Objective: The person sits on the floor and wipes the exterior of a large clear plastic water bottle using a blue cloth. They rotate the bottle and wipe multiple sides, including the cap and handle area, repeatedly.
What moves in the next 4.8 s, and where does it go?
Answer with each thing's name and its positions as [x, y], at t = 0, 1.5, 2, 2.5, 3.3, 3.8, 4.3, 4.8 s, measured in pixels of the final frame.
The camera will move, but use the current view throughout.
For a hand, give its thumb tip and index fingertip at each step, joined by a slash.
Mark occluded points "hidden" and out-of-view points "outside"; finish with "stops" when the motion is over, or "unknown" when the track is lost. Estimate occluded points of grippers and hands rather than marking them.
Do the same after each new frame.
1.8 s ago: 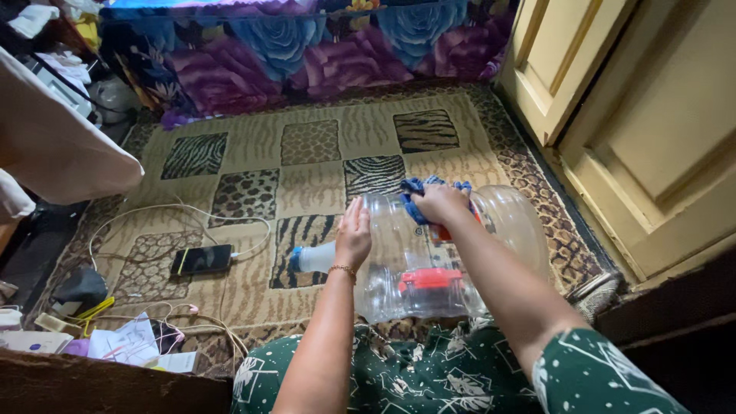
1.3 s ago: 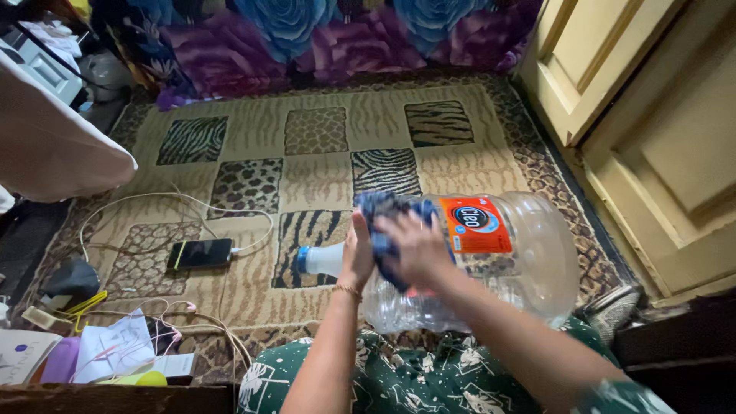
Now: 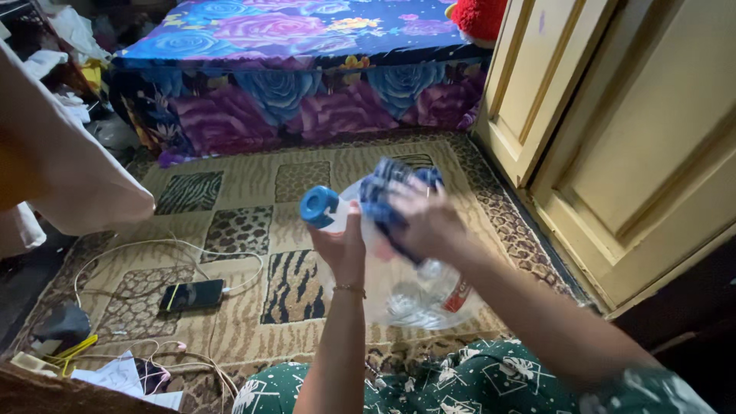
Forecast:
large clear plastic water bottle: [397, 255] [437, 241] [437, 239] [432, 232] [418, 239] [420, 240] [425, 250] [423, 243]
blue cloth: [391, 201] [423, 193] [435, 190] [408, 260] [382, 234] [463, 221] [390, 238] [474, 237]
left hand: [354, 202]/[326, 198] [407, 275]/[379, 252] [421, 290]/[390, 257] [403, 291]/[431, 310] [417, 304]/[441, 312] [416, 297]/[438, 312] [424, 330]/[439, 339] [429, 315]/[446, 327]
right hand: [380, 222]/[383, 194] [413, 215]/[413, 189] [431, 199]/[438, 177] [406, 293]/[400, 272] [366, 261]/[369, 245] [465, 212]/[469, 223] [387, 252]/[389, 239] [476, 239]/[479, 239]

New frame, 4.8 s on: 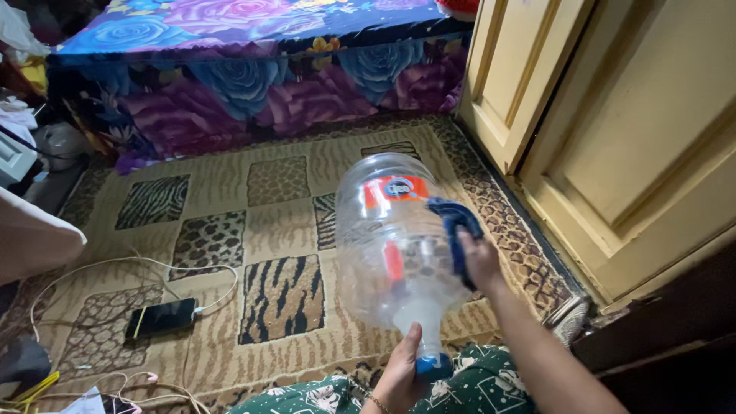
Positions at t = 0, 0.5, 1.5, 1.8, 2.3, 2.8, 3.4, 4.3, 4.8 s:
large clear plastic water bottle: [403, 244] [391, 242] [369, 235] [377, 249] [381, 248] [358, 251] [406, 254] [413, 265] [423, 267]
blue cloth: [458, 232] [371, 228] [360, 281] [363, 226] [447, 227] [344, 279] [428, 259] [419, 207] [399, 273]
left hand: [412, 323]/[431, 332] [386, 315]/[413, 323] [361, 314]/[400, 315] [401, 331]/[410, 335] [413, 325]/[436, 334] [384, 327]/[407, 330] [390, 355]/[389, 337] [372, 253]/[355, 236] [360, 234]/[355, 222]
right hand: [459, 234]/[463, 233] [371, 266]/[371, 229] [384, 317]/[370, 300] [371, 237]/[368, 218] [449, 225]/[442, 237] [360, 311]/[345, 293] [429, 273]/[432, 254] [408, 212]/[418, 199] [393, 306]/[391, 279]

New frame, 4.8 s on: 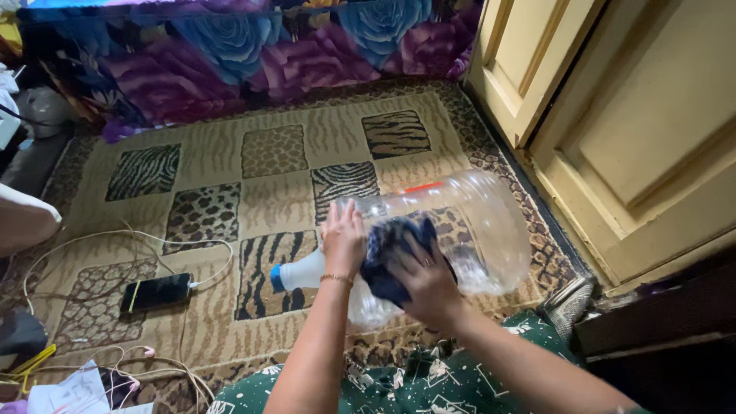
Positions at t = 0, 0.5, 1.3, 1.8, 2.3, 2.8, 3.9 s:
large clear plastic water bottle: [423, 247] [414, 268] [395, 273] [392, 269] [400, 281] [402, 263] [393, 256]
blue cloth: [398, 255] [402, 212] [417, 206] [384, 269] [363, 220] [379, 259] [451, 192]
left hand: [357, 212]/[352, 199] [357, 236]/[349, 220] [338, 235]/[319, 220] [336, 222]/[325, 207] [341, 275]/[333, 252] [340, 237]/[335, 219] [345, 247]/[328, 220]
right hand: [392, 289]/[389, 261] [399, 213]/[410, 214] [405, 201]/[421, 204] [385, 311]/[374, 281] [356, 222]/[372, 223] [377, 302]/[375, 266] [447, 196]/[454, 195]

